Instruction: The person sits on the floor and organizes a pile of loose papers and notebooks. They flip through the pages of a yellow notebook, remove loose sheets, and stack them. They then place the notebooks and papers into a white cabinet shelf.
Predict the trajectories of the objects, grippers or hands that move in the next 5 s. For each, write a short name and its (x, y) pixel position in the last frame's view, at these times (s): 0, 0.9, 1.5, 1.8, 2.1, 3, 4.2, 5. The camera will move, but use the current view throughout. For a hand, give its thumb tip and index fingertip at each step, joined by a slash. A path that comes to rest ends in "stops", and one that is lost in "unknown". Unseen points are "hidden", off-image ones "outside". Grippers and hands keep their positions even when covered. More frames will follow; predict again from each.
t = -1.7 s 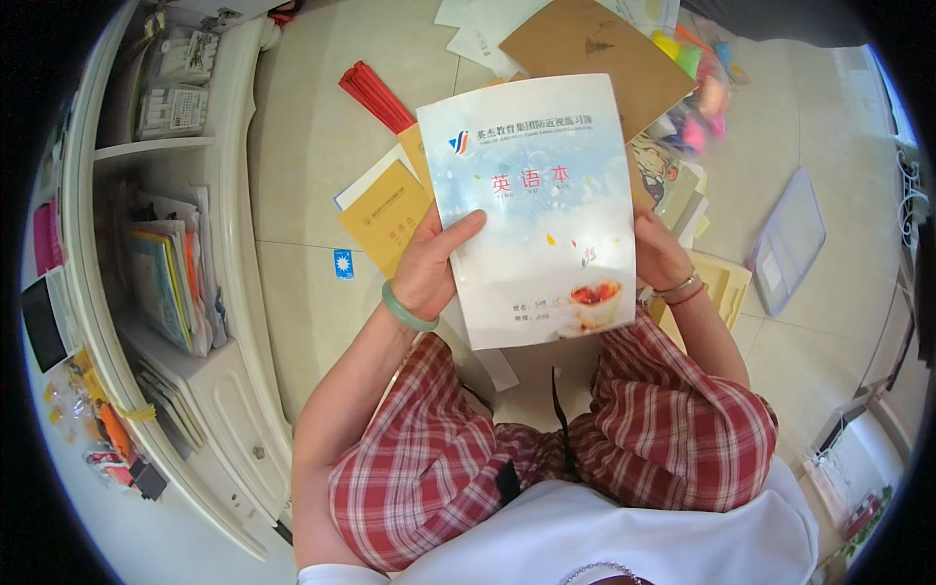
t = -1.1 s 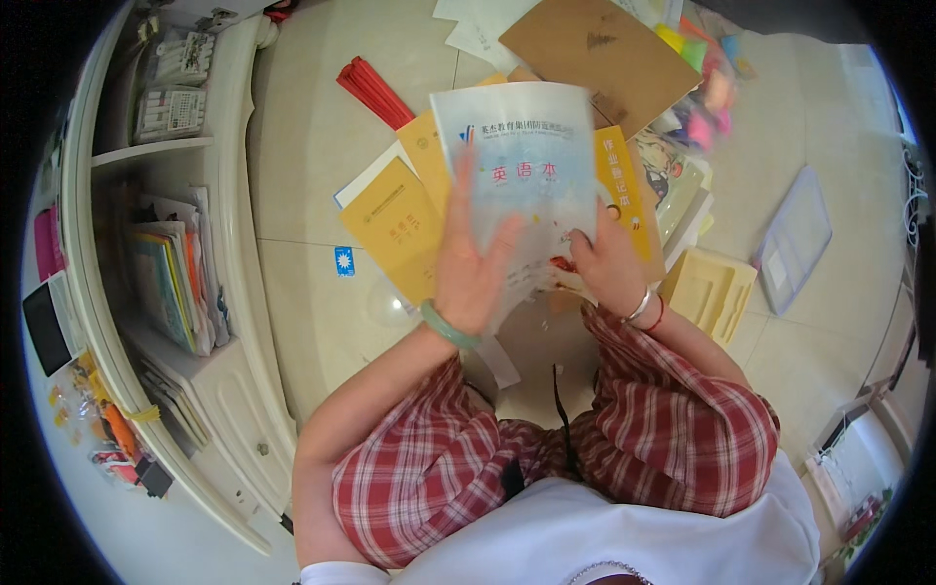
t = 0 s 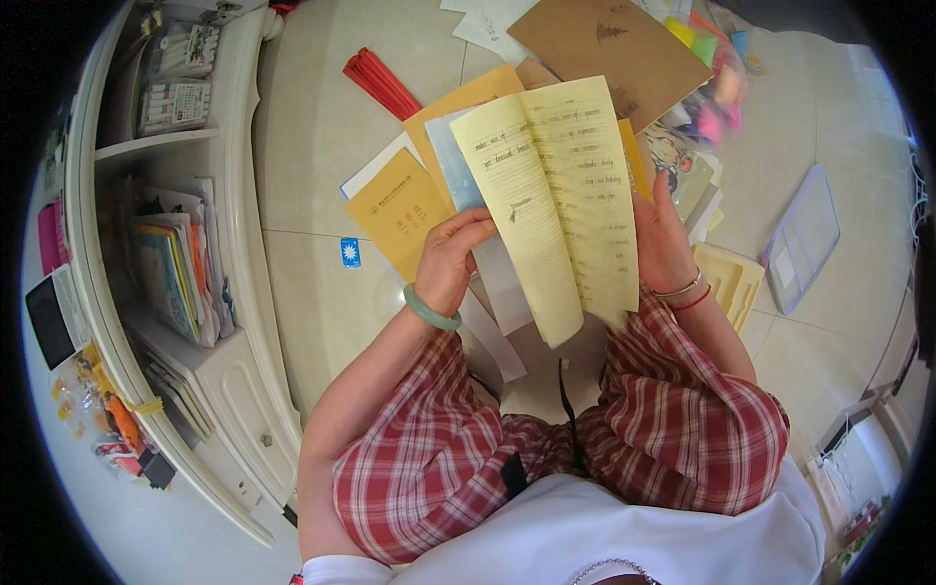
white-covered notebook with yellow pages: (544, 208) (545, 206) (536, 208) (545, 212) (547, 219) (534, 223) (537, 219) (517, 235)
left hand: (489, 222)/(503, 215) (491, 223)/(507, 218) (539, 217)/(535, 215) (509, 212)/(516, 209) (474, 198)/(486, 199) (528, 201)/(511, 182) (454, 193)/(455, 175) (509, 188)/(494, 196)
right hand: (664, 169)/(590, 175) (646, 180)/(597, 177) (557, 231)/(567, 189) (590, 210)/(579, 184) (610, 206)/(595, 185) (572, 225)/(589, 209) (624, 207)/(638, 218) (543, 243)/(560, 232)

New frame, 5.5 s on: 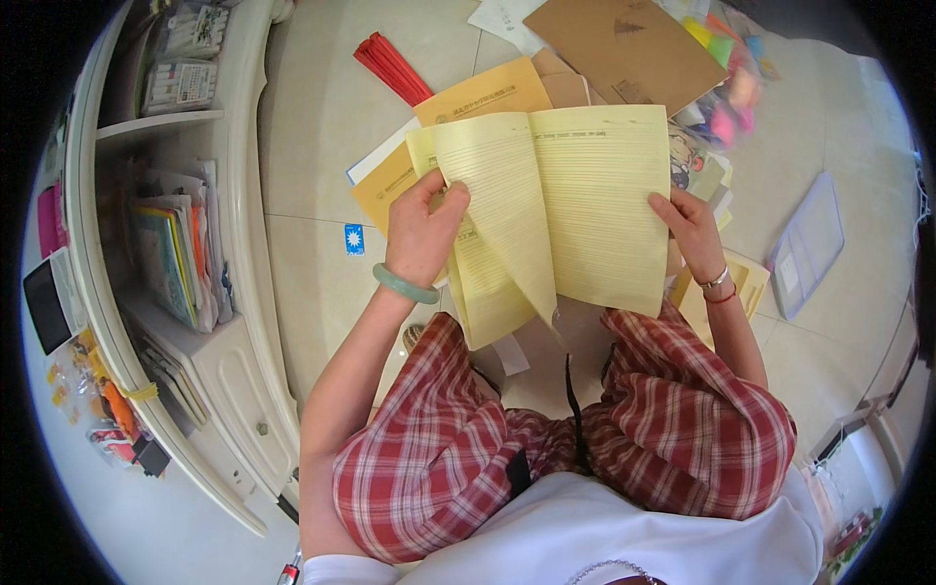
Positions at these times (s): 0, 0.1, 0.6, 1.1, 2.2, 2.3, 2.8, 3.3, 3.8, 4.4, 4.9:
white-covered notebook with yellow pages: (544, 216) (544, 217) (531, 233) (529, 223) (553, 212) (552, 213) (538, 224) (506, 237) (531, 210) (534, 239) (524, 237)
left hand: (461, 185)/(468, 175) (464, 185)/(470, 173) (537, 187)/(500, 163) (453, 186)/(460, 171) (539, 188)/(520, 172) (537, 193)/(518, 178) (474, 220)/(482, 218) (376, 218)/(361, 203) (471, 203)/(456, 165) (474, 206)/(465, 182) (471, 198)/(470, 181)
right hand: (651, 200)/(644, 202) (647, 201)/(640, 201) (557, 239)/(585, 228) (615, 212)/(611, 211) (569, 201)/(553, 179) (560, 209)/(546, 184) (561, 179)/(564, 172) (580, 221)/(577, 202) (576, 256)/(559, 229) (580, 255)/(564, 234) (604, 246)/(596, 231)

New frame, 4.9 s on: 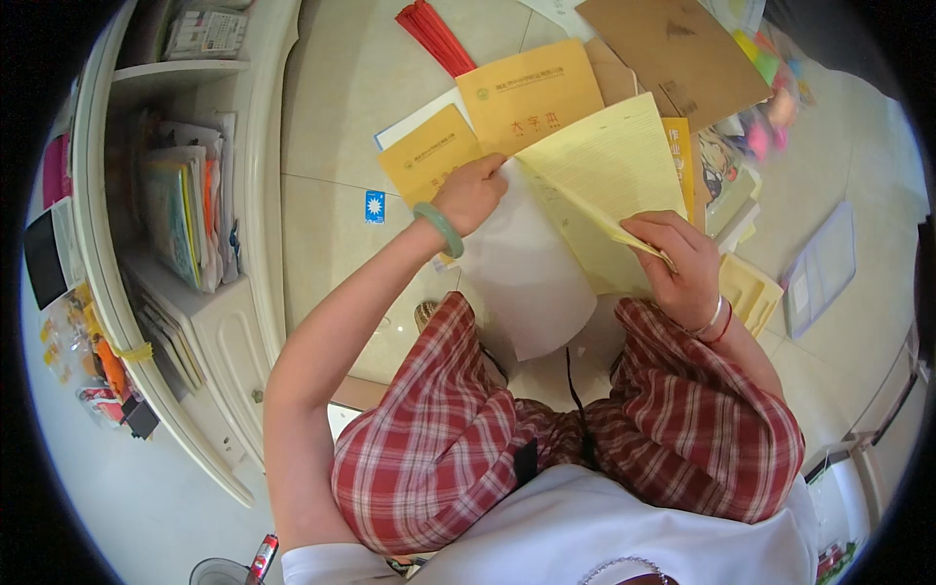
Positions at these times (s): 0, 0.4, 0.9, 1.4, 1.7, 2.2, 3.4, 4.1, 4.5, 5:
white-covered notebook with yellow pages: (559, 222) (553, 242) (549, 252) (536, 252) (532, 256) (541, 243) (568, 242) (576, 265) stops
left hand: (505, 177)/(504, 160) (522, 140)/(529, 158) (534, 150)/(539, 172) (539, 167)/(532, 175) (521, 168)/(522, 175) (511, 159)/(519, 169) (552, 148)/(536, 177) (570, 174)/(558, 200) (581, 176)/(567, 195) (578, 183)/(561, 208)
right hand: (642, 242)/(636, 226) (653, 216)/(653, 202) (647, 261)/(629, 234) (616, 305)/(598, 268) (610, 287)/(595, 248) (624, 271)/(611, 222) (635, 198)/(643, 176) (579, 223)/(588, 209) (571, 214)/(583, 206) (576, 227)/(587, 219)

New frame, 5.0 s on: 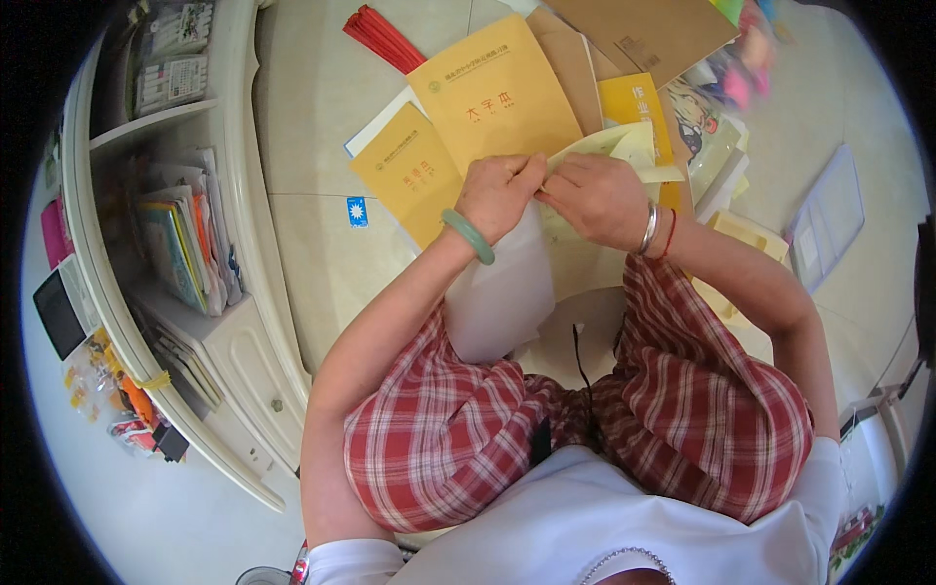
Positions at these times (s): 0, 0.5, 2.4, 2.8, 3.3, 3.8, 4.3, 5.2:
white-covered notebook with yellow pages: (551, 246) (552, 241) (539, 214) (548, 205) (603, 220) (631, 223) (569, 144) (594, 148)
left hand: (541, 158)/(531, 185) (551, 185)/(536, 181) (496, 124)/(496, 143) (479, 139)/(492, 159) (543, 174)/(545, 188) (581, 174)/(566, 182) (508, 84)/(498, 101) (540, 79)/(536, 90)
right hand: (545, 203)/(556, 193) (557, 180)/(563, 175) (670, 165)/(649, 130) (635, 152)/(645, 141) (664, 114)/(681, 128) (672, 120)/(681, 139) (647, 114)/(661, 112) (620, 193)/(610, 160)

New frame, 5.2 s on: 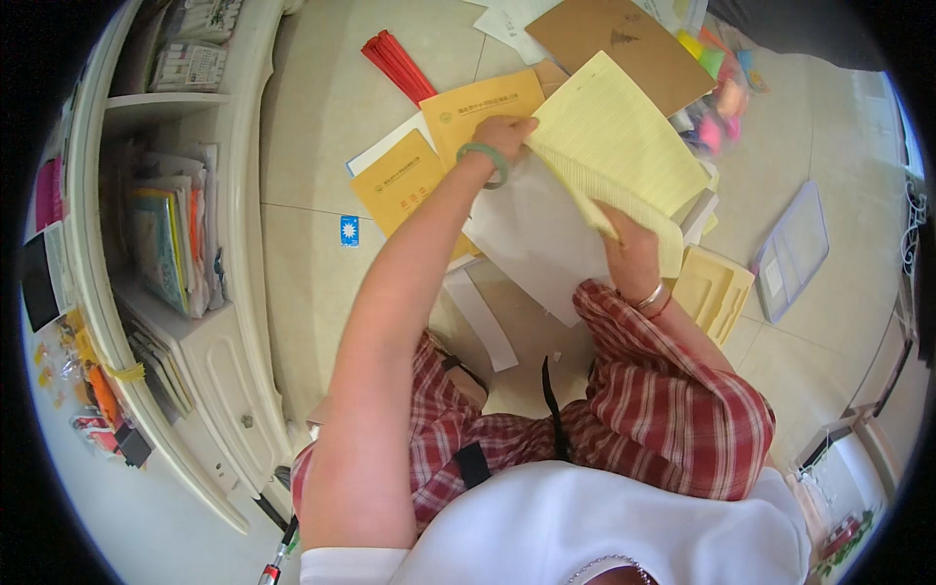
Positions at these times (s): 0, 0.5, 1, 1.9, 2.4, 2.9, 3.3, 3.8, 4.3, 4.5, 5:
white-covered notebook with yellow pages: (578, 187) (565, 173) (569, 188) (579, 202) (575, 201) (576, 197) (580, 195) (579, 196) (565, 189) stops
yellow lined sheet with a few handwritten lines: hidden hidden hidden (619, 173) (619, 172) (616, 166) (620, 164) (618, 164) (604, 150) (616, 157) (609, 161)
left hand: (533, 122)/(527, 132) (523, 99)/(515, 111) (532, 114)/(523, 122) (558, 156)/(547, 139) (551, 157)/(545, 147) (547, 135)/(538, 141) (549, 126)/(535, 137) (546, 124)/(534, 135) (513, 106)/(518, 115) (531, 109)/(531, 119) (526, 110)/(527, 123)
right hand: (601, 227)/(593, 197) (564, 197)/(560, 183) (572, 226)/(571, 210) (628, 84)/(634, 89) (643, 89)/(637, 96) (663, 128)/(666, 122) (651, 115)/(659, 106) (648, 109)/(656, 104) (671, 131)/(676, 123) (646, 105)/(650, 91) (632, 109)/(636, 100)

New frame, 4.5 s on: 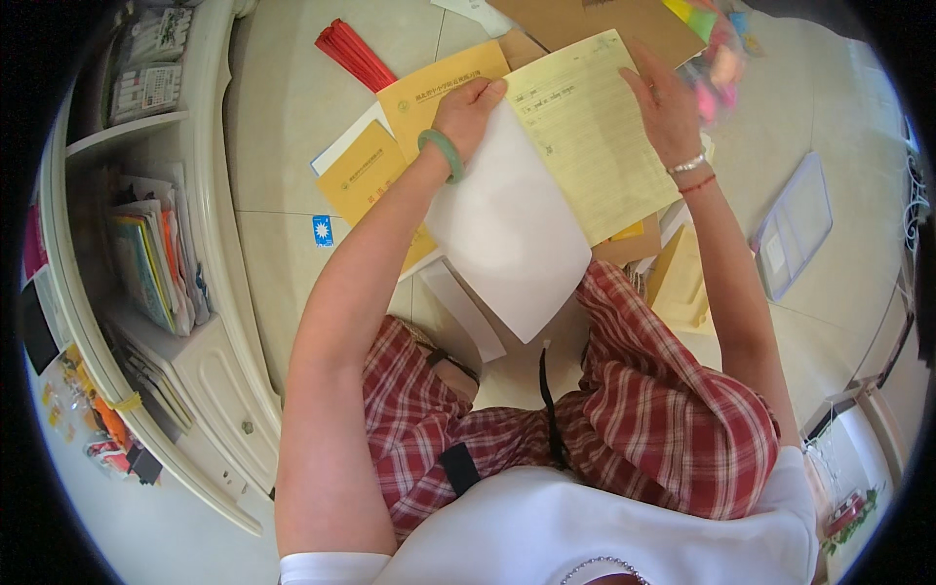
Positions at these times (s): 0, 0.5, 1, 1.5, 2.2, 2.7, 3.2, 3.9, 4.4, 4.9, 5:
white-covered notebook with yellow pages: (553, 171) (550, 173) (539, 178) (539, 193) (544, 176) (534, 187) (522, 170) (524, 211) stops
yellow lined sheet with a few handwritten lines: (595, 135) (588, 139) (570, 155) (568, 203) (623, 225) (616, 176) (712, 239) (705, 179) stops
left hand: (501, 85)/(504, 95) (495, 87)/(499, 100) (480, 83)/(486, 94) (503, 99)/(504, 109) (490, 96)/(485, 104) (499, 103)/(489, 104) (456, 104)/(449, 103) (499, 140)/(499, 140) (497, 133)/(501, 135) (487, 114)/(492, 124) (475, 104)/(480, 117)
right hand: (630, 74)/(635, 57) (615, 78)/(619, 68) (601, 134)/(601, 116) (604, 234)/(583, 205) (606, 267)/(612, 252) (650, 197)/(647, 207) (750, 255)/(744, 247) (730, 145)/(739, 133) (638, 154)/(638, 137) (607, 154)/(617, 156) (595, 173)/(603, 167)

